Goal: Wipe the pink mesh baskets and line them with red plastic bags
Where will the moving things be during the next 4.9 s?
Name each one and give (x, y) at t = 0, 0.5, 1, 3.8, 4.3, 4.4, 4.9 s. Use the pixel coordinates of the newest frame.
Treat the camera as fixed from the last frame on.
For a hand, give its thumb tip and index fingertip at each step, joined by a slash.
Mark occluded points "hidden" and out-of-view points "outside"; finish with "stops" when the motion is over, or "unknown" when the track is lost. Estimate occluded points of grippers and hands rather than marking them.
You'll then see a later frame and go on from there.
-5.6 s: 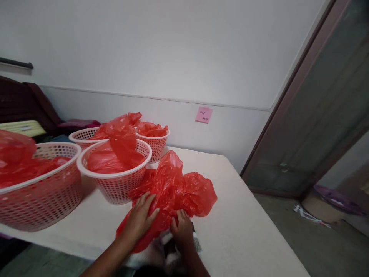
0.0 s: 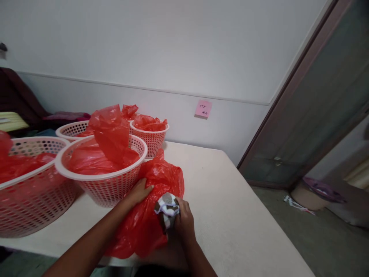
crumpled red plastic bag: (149, 209) (148, 207) (147, 207) (143, 219) stops
brown and white striped cloth: (167, 209) (161, 214) (162, 211) (172, 223) (178, 235) (184, 247) (183, 229)
filled red plastic bag: (104, 150) (104, 150) (104, 150) hidden hidden (175, 160) (233, 224)
left hand: (155, 185)/(153, 181) (146, 203)/(141, 192) (138, 195)/(137, 191) unknown
right hand: (179, 209)/(175, 198) (172, 214)/(169, 200) (173, 213)/(170, 198) (184, 230)/(182, 213) (195, 241)/(195, 226) (205, 249)/(202, 233) outside

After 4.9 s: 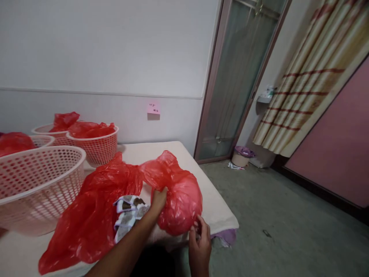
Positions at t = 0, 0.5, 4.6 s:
brown and white striped cloth: (129, 213) (129, 214) outside
filled red plastic bag: (175, 194) (166, 190) (123, 165)
left hand: (169, 182)/(168, 182) (146, 223)/(145, 213) outside
right hand: (194, 225)/(197, 216) (169, 219)/(175, 204) outside

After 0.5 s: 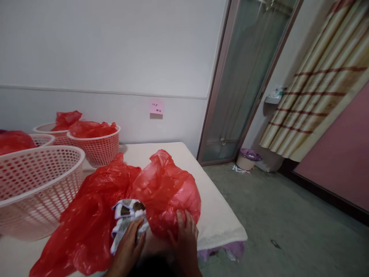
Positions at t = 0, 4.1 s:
brown and white striped cloth: (128, 221) outside
filled red plastic bag: (168, 195) (121, 170)
left hand: (146, 232)/(145, 220) outside
right hand: (170, 227)/(178, 211) outside

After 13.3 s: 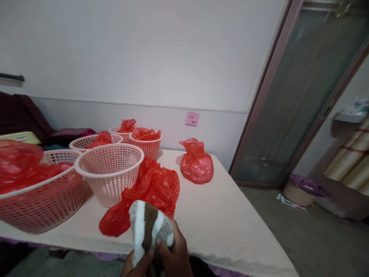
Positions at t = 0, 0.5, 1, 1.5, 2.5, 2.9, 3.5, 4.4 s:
brown and white striped cloth: (150, 229) (152, 245) (153, 207) (152, 207) (152, 207) (152, 207) (147, 205) hidden
right hand: (159, 239)/(159, 219) (149, 252)/(148, 226) (164, 225)/(165, 216) (194, 199)/(173, 217) (209, 225)/(170, 246) (196, 207)/(171, 229) (167, 210)/(166, 211) unknown

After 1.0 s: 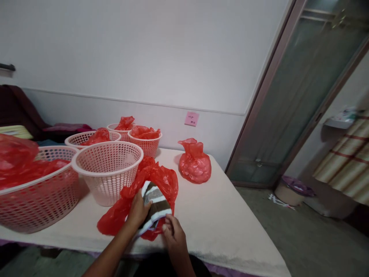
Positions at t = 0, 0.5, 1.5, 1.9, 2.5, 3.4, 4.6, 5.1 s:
brown and white striped cloth: (153, 206) (152, 206) (152, 206) (152, 206) (147, 204) hidden (120, 269) outside
left hand: (152, 196)/(149, 187) (133, 198)/(144, 221) (107, 221)/(132, 251) (119, 211)/(137, 240) (142, 214)/(143, 224) (125, 243)/(127, 247) (121, 275)/(126, 249) unknown
right hand: (164, 225)/(164, 215) (197, 199)/(175, 216) (217, 227)/(176, 247) (201, 208)/(175, 229) (167, 209)/(166, 211) unknown

